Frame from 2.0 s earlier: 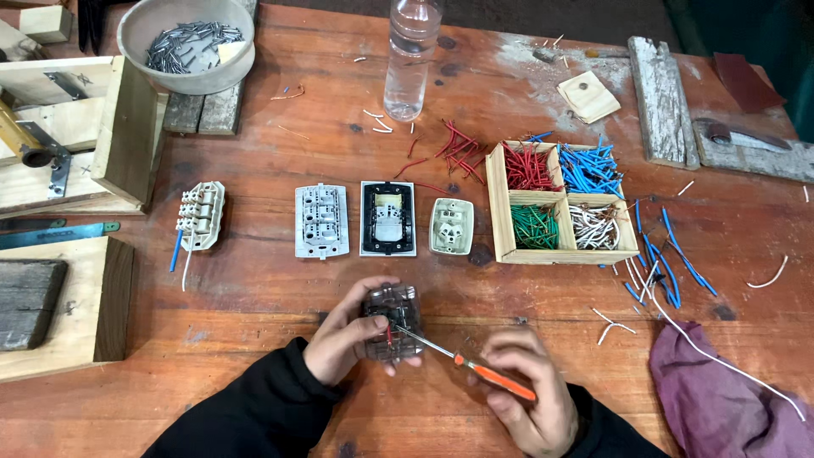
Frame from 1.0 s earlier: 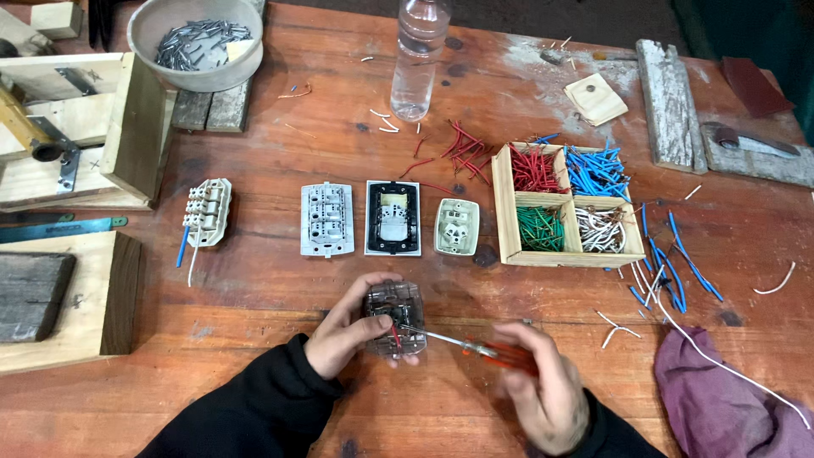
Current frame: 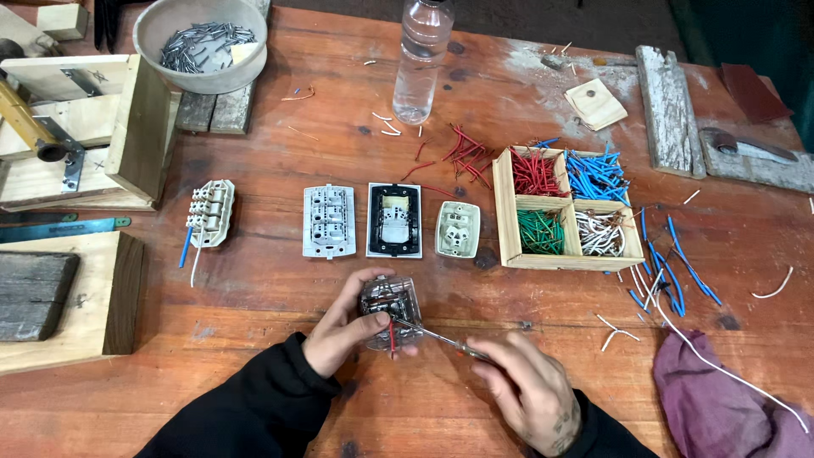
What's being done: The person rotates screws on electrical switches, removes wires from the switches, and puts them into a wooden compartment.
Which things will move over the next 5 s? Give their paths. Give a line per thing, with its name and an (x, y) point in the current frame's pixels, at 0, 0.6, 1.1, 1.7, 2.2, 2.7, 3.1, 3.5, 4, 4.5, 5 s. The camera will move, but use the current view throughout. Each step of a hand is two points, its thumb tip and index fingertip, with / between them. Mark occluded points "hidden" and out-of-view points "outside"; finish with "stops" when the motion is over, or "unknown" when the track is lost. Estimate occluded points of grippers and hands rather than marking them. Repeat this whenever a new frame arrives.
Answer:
dark translucent switch: (390, 313) (391, 317) (394, 322) (391, 314) (386, 303) (403, 327) (398, 313) (398, 312) (411, 319) (414, 320) (412, 331)
orange-handled screwdriver: (463, 347) (467, 352) (467, 357) (462, 350) (520, 323) (463, 367) (456, 362) (480, 337) (626, 259) (562, 162) (484, 316)
short red wire: (392, 337) (394, 339) (393, 340) (389, 331) (413, 331) (435, 368) (430, 358) (449, 328) hidden hidden hidden
left hand: (387, 317)/(395, 278) (388, 321)/(396, 281) (389, 323)/(400, 283) (384, 313)/(395, 277) (395, 314)/(387, 272) (420, 354)/(396, 298) (410, 335)/(390, 285) (410, 326)/(398, 278) (424, 331)/(415, 289) (430, 315)/(419, 317) (428, 345)/(421, 319)
right hand: (483, 367)/(474, 341) (498, 367)/(488, 334) (498, 397)/(489, 368) (486, 377)/(483, 345) (530, 336)/(511, 310) (444, 372)/(440, 372) (441, 371)/(449, 379) (461, 346)/(458, 345) (604, 254)/(597, 255) (553, 166)/(555, 148) (477, 330)/(467, 322)

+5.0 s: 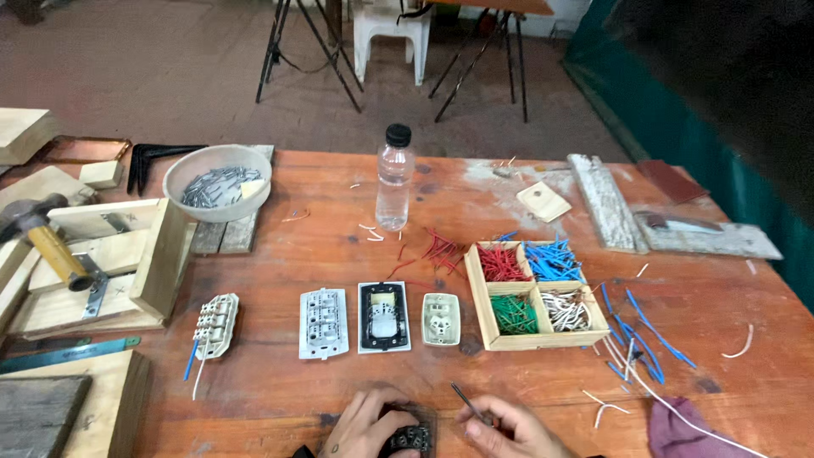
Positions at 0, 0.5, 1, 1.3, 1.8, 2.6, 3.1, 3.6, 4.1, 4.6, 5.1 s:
dark translucent switch: (407, 434) (292, 331) (275, 327) stops
orange-handled screwdriver: (476, 411) (474, 421) (473, 424) (472, 423) (474, 418) (471, 415) (475, 406) (481, 395) (476, 396) (435, 381) (427, 383)
white switch with blue and white wires: (215, 326) (215, 326) (215, 326) (215, 326) (204, 320) (407, 395) (409, 414) stops
left hand: (423, 447)/(415, 420) (302, 351)/(293, 322) (267, 328)/(261, 308) (226, 329)/(197, 307) (229, 335)/(183, 307) (391, 397)/(397, 370) (414, 431)/(404, 386) (420, 436)/(403, 385) (425, 439)/(411, 389) (421, 436)/(408, 387) (419, 433)/(408, 386)
right hand: (471, 426)/(461, 419) (465, 441)/(458, 436) (466, 442)/(454, 438) (469, 443)/(454, 436) (475, 441)/(454, 428) (484, 444)/(466, 416) (488, 424)/(484, 407) (503, 418)/(495, 394) (507, 394)/(514, 333) (424, 397)/(428, 355) (418, 399)/(424, 361)

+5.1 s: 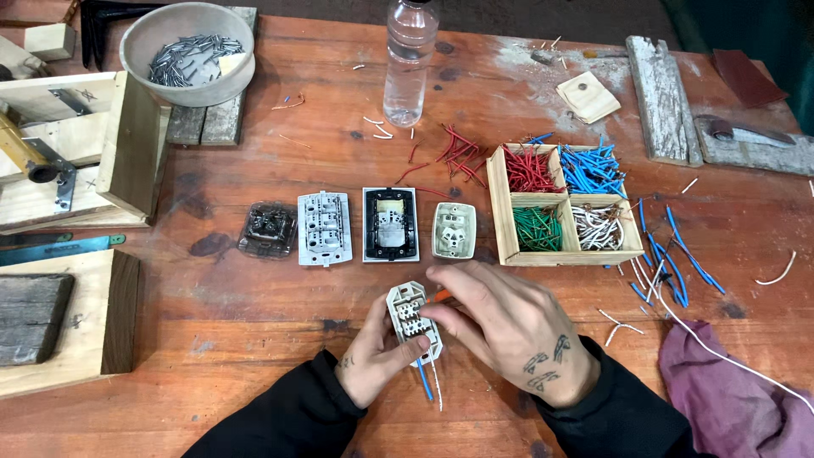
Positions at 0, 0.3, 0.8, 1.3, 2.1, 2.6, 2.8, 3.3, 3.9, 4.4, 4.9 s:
orange-handled screwdriver: (438, 298) (438, 295) (436, 307) hidden hidden (434, 315) hidden hidden hidden (446, 319) (442, 286)
right hand: (426, 313)/(436, 274) (426, 311)/(435, 270) (432, 315)/(425, 291) (432, 313)/(430, 299) (432, 323)/(423, 302) (434, 324)/(435, 293) (438, 307)/(442, 279) (442, 333)/(421, 314) (434, 333)/(430, 311) (432, 336)/(428, 287) (444, 323)/(423, 310)

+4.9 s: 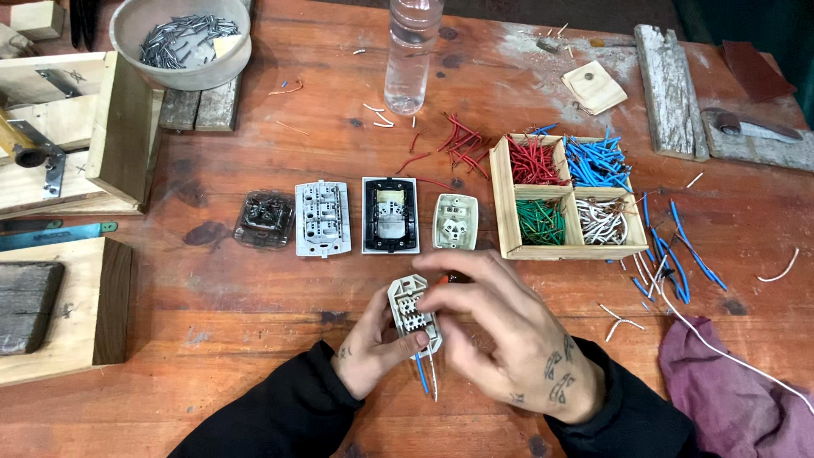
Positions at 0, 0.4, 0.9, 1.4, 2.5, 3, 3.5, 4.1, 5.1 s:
orange-handled screwdriver: (445, 281) hidden hidden hidden (454, 315) (456, 307) (457, 308) (470, 298) (462, 304)
right hand: (447, 319)/(425, 306) (436, 331)/(433, 295) (457, 321)/(432, 288) (464, 338)/(440, 304) (450, 340)/(456, 298) (475, 319)/(457, 284) (456, 329)/(458, 288) (460, 316)/(467, 265) (459, 294)/(467, 278)

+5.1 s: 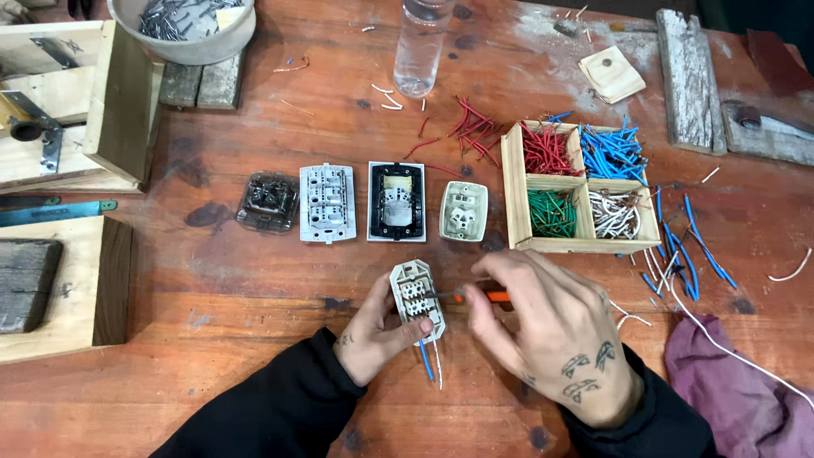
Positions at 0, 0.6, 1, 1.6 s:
orange-handled screwdriver: (476, 296) (458, 301) (446, 303) hidden
right hand: (472, 286)/(482, 270) (446, 294)/(463, 293) (453, 300)/(463, 288) (462, 317)/(453, 292)

